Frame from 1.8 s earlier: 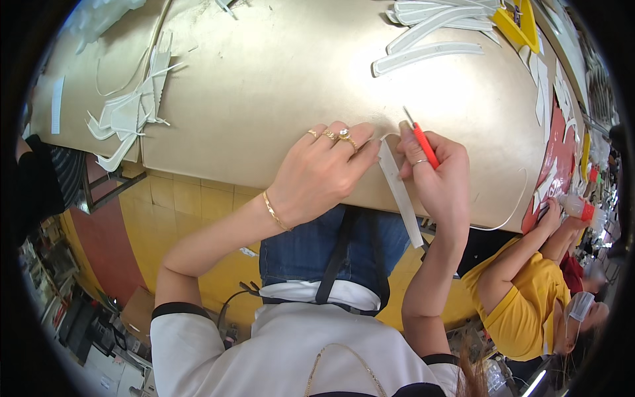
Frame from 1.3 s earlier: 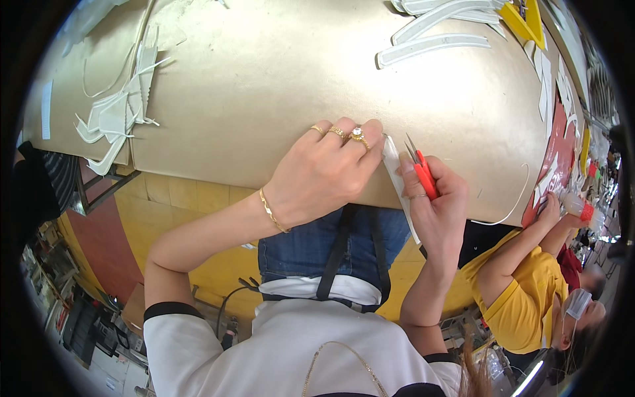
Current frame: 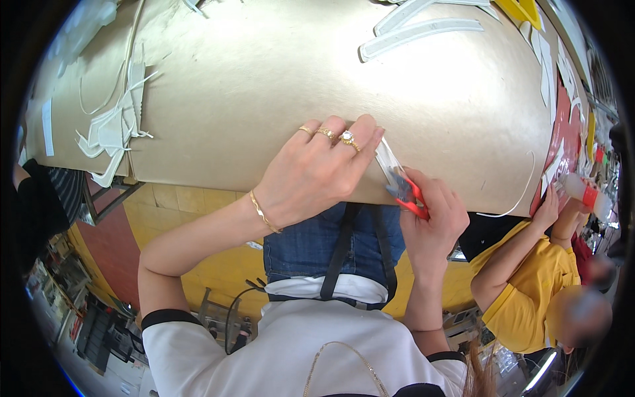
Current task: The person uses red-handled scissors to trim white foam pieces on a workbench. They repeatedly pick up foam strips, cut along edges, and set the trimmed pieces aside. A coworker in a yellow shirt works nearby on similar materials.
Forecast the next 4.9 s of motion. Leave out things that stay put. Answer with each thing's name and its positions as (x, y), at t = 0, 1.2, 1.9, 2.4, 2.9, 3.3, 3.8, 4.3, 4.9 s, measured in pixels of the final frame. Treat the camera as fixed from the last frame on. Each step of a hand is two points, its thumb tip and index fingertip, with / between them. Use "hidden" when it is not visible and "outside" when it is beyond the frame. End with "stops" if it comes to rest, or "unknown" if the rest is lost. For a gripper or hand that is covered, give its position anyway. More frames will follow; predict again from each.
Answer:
red-handled thread snips: (409, 193) (365, 159) (372, 144) (408, 185) (403, 185) (413, 189) (404, 195) stops
long narrow white foam strip: (394, 174) (334, 147) (341, 149) (369, 171) (372, 175) (377, 184) (367, 174) (366, 175) (371, 179)
thin white piping cord: (511, 209) (512, 225) (503, 222) stops
left hand: (350, 155)/(367, 131) (315, 130)/(312, 129) (308, 156)/(321, 130) (300, 157)/(320, 129) (312, 178)/(349, 146) (308, 178)/(344, 138) (298, 158)/(322, 130) (307, 162)/(321, 127) (342, 208)/(341, 140)
right hand: (401, 188)/(407, 170) (348, 158)/(362, 179) (354, 148)/(367, 166) (389, 184)/(400, 201) (389, 187)/(397, 200) (391, 188)/(395, 198) (385, 195)/(393, 201) (382, 201)/(392, 211) (383, 196)/(392, 209)

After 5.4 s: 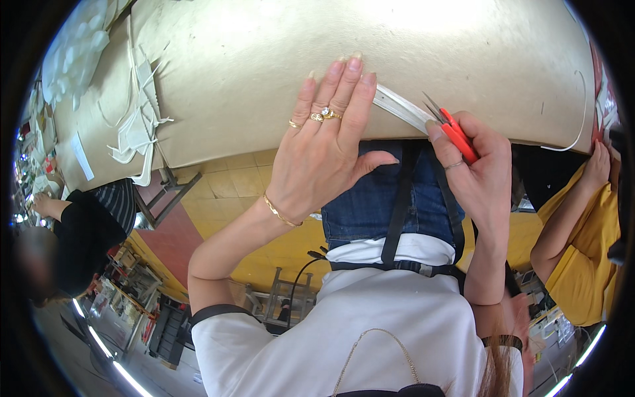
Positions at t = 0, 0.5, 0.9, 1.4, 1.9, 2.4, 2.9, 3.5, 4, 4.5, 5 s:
red-handled thread snips: (453, 131) (456, 126) (456, 124) (455, 125) (470, 138) (466, 129) (457, 74) (464, 56) (490, 107) (496, 113) (493, 113)
long narrow white foam strip: (415, 115) (415, 116) (416, 116) (420, 118) (424, 121) (426, 124) (419, 80) (415, 82) (409, 80) (404, 81) (408, 84)
thin white piping cord: (571, 146) (571, 144) (570, 145) (571, 145) (570, 146) (573, 149) (586, 155) (585, 138) (576, 138) stops
left hand: (393, 162)/(371, 73) (389, 159)/(374, 81) (383, 163)/(393, 97) (382, 168)/(411, 106) (383, 175)/(410, 109) (399, 151)/(414, 107) (317, 85)/(331, 47) (401, 153)/(390, 82) (410, 150)/(366, 60) (407, 143)/(364, 59) (420, 154)/(403, 77)
right hand: (433, 131)/(446, 146) (437, 128)/(449, 142) (437, 127)/(450, 143) (439, 128)/(449, 140) (449, 135)/(459, 146) (452, 129)/(458, 136) (440, 78)/(455, 92) (428, 65)/(440, 86) (468, 101)/(483, 118) (473, 106)/(485, 119) (473, 108)/(483, 117)

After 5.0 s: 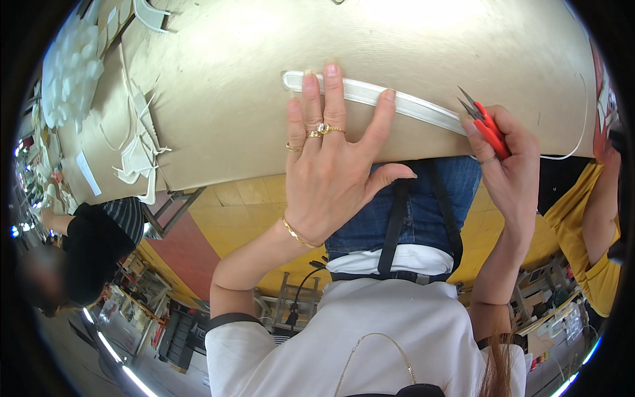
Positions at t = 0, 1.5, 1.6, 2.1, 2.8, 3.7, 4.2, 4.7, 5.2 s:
red-handled thread snips: (486, 127) (471, 117) (460, 114) (494, 129) (488, 123) (479, 123) (502, 135) (494, 132) (562, 169)
long narrow white foam strip: (397, 102) (409, 104) (407, 103) (407, 104) (411, 105) (402, 102) (393, 103) (393, 102) (397, 125)
thin white piping cord: (571, 153) (583, 168) (583, 167) (579, 160) (578, 159) (582, 164) (583, 161) (581, 161) (544, 167)
left hand: (410, 172)/(391, 96) (418, 182)/(406, 96) (418, 181)/(408, 98) (423, 184)/(408, 99) (424, 186)/(436, 112) (439, 192)/(444, 114) (434, 194)/(445, 117) (438, 192)/(467, 129) (443, 150)/(458, 122)
right hand: (465, 123)/(476, 131) (450, 122)/(473, 140) (441, 114)/(466, 132) (473, 127)/(479, 137) (472, 126)/(480, 137) (471, 127)/(480, 137) (488, 136)/(494, 146) (484, 136)/(490, 137) (554, 158)/(556, 178)

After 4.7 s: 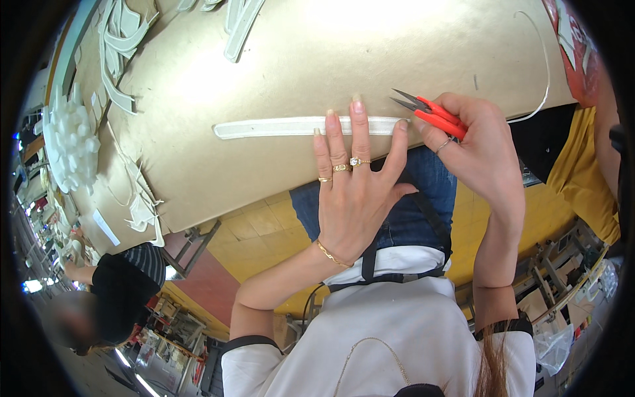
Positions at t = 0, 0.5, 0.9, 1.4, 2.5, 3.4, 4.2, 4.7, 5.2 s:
red-handled thread snips: (436, 116) (534, 129) outside (412, 112) (392, 87) (572, 128) hidden (597, 145) (587, 180)
long narrow white foam strip: (312, 126) (308, 141) (312, 141) (318, 139) (314, 145) (312, 147) (310, 18) stops
thin white piping cord: (536, 111) (500, 135) (541, 123) (545, 87) (545, 87) (557, 106) (576, 201) (551, 181) (561, 183)
left hand: (403, 192)/(404, 123) (387, 151)/(391, 120) (366, 107)/(365, 89) (363, 108)/(373, 85) (365, 108)/(376, 82) (366, 98)/(360, 86) (564, 206)/(568, 164) (536, 198)/(529, 192) (548, 206)/(540, 198)
right hand: (423, 124)/(435, 123) (517, 120)/(531, 141) outside (407, 120)/(422, 94) (407, 112)/(404, 82) (558, 101)/(577, 88) (620, 165)/(603, 149) (590, 157)/(565, 134) (578, 189)/(551, 160)

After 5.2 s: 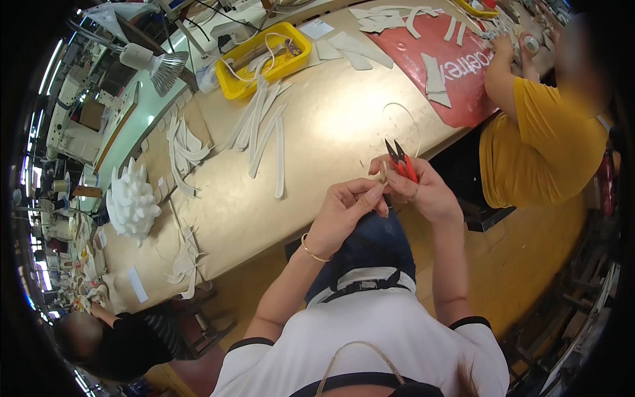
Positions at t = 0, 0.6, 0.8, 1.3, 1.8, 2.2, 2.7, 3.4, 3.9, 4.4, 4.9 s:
red-handled thread snips: (403, 164) (411, 172) (416, 173) (426, 175) (426, 178) (423, 181) (424, 183) (419, 184) (409, 191) (421, 192) (413, 184)
long narrow white foam strip: (281, 157) (281, 157) (281, 157) (281, 157) (281, 157) (281, 157) (289, 146) (280, 140) hidden hidden hidden
thin white piping cord: (386, 177) (411, 163) (415, 160) (419, 151) (416, 159) (411, 160) (409, 163) (411, 157) (411, 167) (415, 162) (416, 161)
wide flat foam piece: (355, 59) (355, 59) (355, 59) (355, 59) (355, 59) (355, 59) (355, 59) (355, 59) (355, 59) (355, 59) (349, 81)
wide flat foam piece: (367, 52) (367, 52) (367, 52) (367, 52) (367, 52) (367, 52) (367, 52) (367, 52) (367, 52) (367, 52) (358, 67)
short flat foam piece: hidden hidden hidden hidden hidden hidden hidden hidden hidden (320, 51) (315, 79)
left hand: (379, 189)/(390, 192) (392, 169)/(396, 169) (404, 173)/(406, 173) (401, 183)/(401, 177) (406, 177)/(409, 169) (402, 181)/(407, 174) (292, 154)/(282, 154) (286, 136)/(276, 134) (296, 88)/(290, 80) (324, 63)/(323, 62) (315, 90)/(315, 80)
right hand: (385, 171)/(373, 172) (414, 172)/(404, 164) (420, 172)/(409, 170) (413, 174)/(407, 167) (408, 184)/(400, 178) (402, 186)/(398, 184) (406, 190)/(406, 194) (400, 190)/(400, 195) (390, 198)/(390, 201) (403, 196)/(401, 198) (397, 190)/(395, 194)

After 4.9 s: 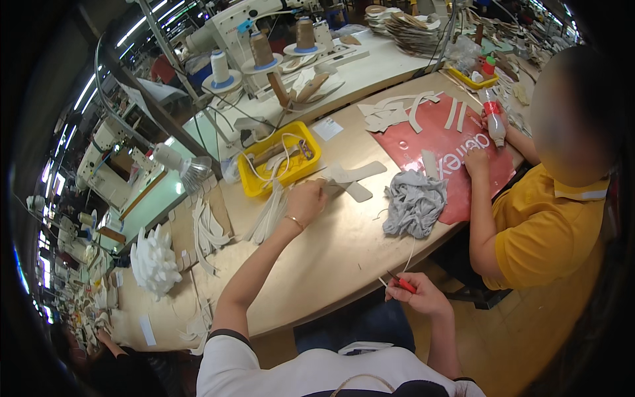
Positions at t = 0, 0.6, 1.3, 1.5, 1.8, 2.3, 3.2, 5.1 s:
red-handled thread snips: (404, 284) (359, 210) (459, 274) (443, 271) (405, 250) (354, 216) (360, 314) (342, 286)
thin white piping cord: (408, 263) (378, 273) (420, 301) (414, 296) (395, 278) (384, 254) (380, 269) (384, 266)
wide flat foam piece: (352, 188) (343, 200) (346, 214) stops
wide flat foam piece: (361, 173) (354, 194) stops
short flat foam piece: (323, 185) (312, 227) (316, 210) (333, 210) (349, 207) stops
tapered flat foam piece: hidden hidden hidden hidden hidden (293, 190) (334, 288) (321, 295)
left hand: (324, 193)/(324, 183) (307, 238)/(313, 228) (307, 216)/(316, 217) (321, 226)/(324, 224) (344, 220)/(342, 216) (283, 195)/(287, 196) (340, 317)/(332, 290) (313, 306)/(310, 299)
right hand: (387, 290)/(387, 292) (348, 212)/(344, 211) (453, 276)/(446, 282) (435, 270)/(427, 275) (391, 254)/(385, 245) (351, 223)/(354, 217) (351, 328)/(349, 323) (332, 290)/(341, 291)

